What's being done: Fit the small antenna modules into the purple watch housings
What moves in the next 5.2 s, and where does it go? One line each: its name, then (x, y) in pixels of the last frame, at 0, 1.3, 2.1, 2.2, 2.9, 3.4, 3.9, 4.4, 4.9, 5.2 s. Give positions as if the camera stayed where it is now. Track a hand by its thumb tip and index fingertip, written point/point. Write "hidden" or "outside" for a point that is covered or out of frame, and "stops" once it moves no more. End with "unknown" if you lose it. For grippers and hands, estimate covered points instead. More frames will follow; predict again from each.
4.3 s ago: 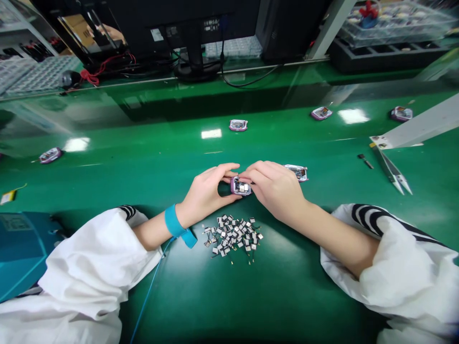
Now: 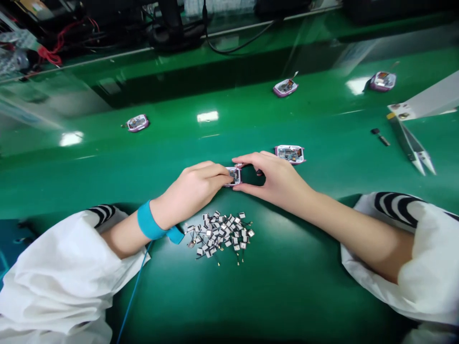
small black screwdriver: (258, 172) (258, 170) (259, 170) (258, 170) (259, 170) (273, 156) (264, 167) (264, 167) (263, 168) (256, 171)
right hand: (235, 188)/(233, 163) (236, 186)/(233, 168) (236, 186)/(234, 168) (237, 185)/(235, 168) (236, 186)/(235, 169) (268, 156)/(253, 161) (251, 174)/(251, 164) (251, 174)/(251, 164) (249, 173)/(249, 166) (246, 175)/(243, 170)

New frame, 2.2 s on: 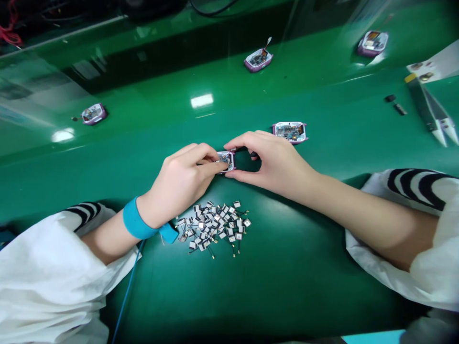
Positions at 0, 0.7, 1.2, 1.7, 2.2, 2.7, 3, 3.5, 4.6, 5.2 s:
small black screwdriver: (252, 154) (253, 154) (267, 134) (257, 148) (257, 148) (255, 150) (248, 154) (241, 158) stops
right hand: (229, 173)/(226, 154) (228, 173)/(226, 155) (261, 135)/(245, 144) (242, 158)/(241, 146) (242, 158)/(241, 146) (240, 158)/(239, 149) (236, 160)/(233, 154) (231, 165)/(226, 159) (228, 162)/(227, 164) (223, 163)/(223, 166)

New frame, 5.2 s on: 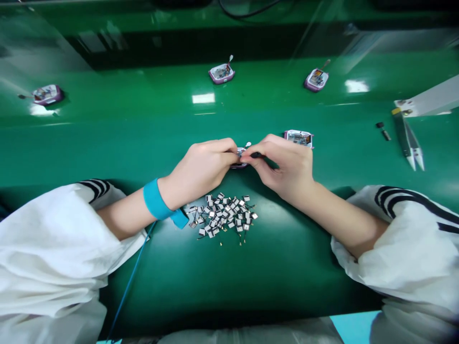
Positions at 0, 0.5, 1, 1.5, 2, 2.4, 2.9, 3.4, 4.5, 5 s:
small black screwdriver: (257, 155) (261, 144) (262, 147) (262, 147) (263, 148) (263, 147) (263, 148) (264, 147) (262, 153) (254, 161)
left hand: (236, 160)/(237, 165) (238, 161)/(239, 164) (238, 162)/(241, 162) (239, 163)/(243, 162) (238, 164)/(240, 163) (236, 163)/(239, 162) (240, 163)/(239, 162) (240, 162)/(237, 162) (236, 163)/(232, 167) (238, 161)/(228, 167)
right hand: (243, 156)/(241, 160) (244, 171)/(244, 140) (244, 167)/(242, 142) (245, 169)/(243, 148) (246, 168)/(245, 149) (246, 168)/(245, 148) (245, 168)/(245, 149) (247, 167)/(246, 145) (249, 156)/(246, 154) (253, 156)/(248, 160)

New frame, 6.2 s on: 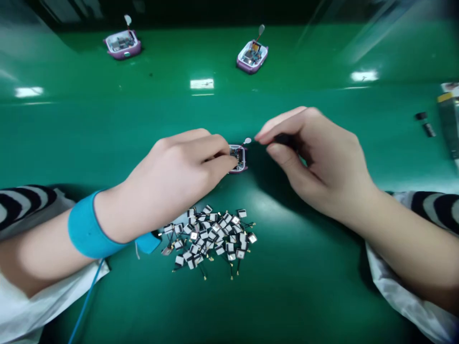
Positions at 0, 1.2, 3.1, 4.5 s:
small black screwdriver: (281, 140) (272, 145) (271, 152) (271, 153)
right hand: (266, 153)/(266, 145) (238, 180)/(243, 115) (243, 170)/(241, 139) (243, 168)/(240, 142)

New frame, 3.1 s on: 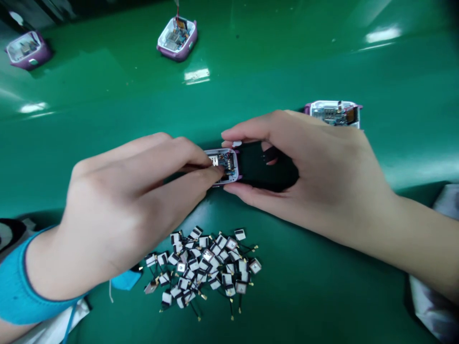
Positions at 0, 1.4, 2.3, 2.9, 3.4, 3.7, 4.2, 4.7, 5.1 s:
small black screwdriver: (270, 154) (270, 155) (270, 155) (269, 155) (270, 154) (270, 155) (270, 154) (270, 153) (277, 145)
right hand: (234, 180)/(227, 140) (234, 178)/(227, 144) (235, 177)/(230, 144) (234, 176)/(229, 145) (234, 177)/(231, 144) (234, 180)/(231, 144) (234, 178)/(231, 145) (234, 180)/(231, 145) (243, 179)/(237, 131)

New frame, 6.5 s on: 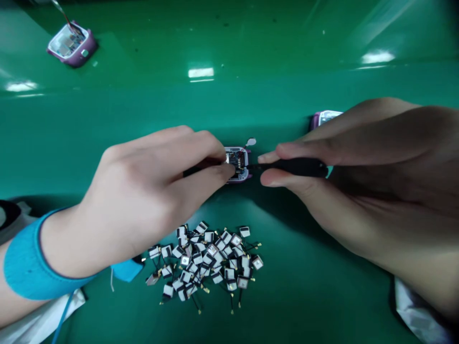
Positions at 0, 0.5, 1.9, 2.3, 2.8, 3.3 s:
left hand: (230, 169)/(228, 177) (226, 165)/(223, 179) (231, 154)/(223, 178) stops

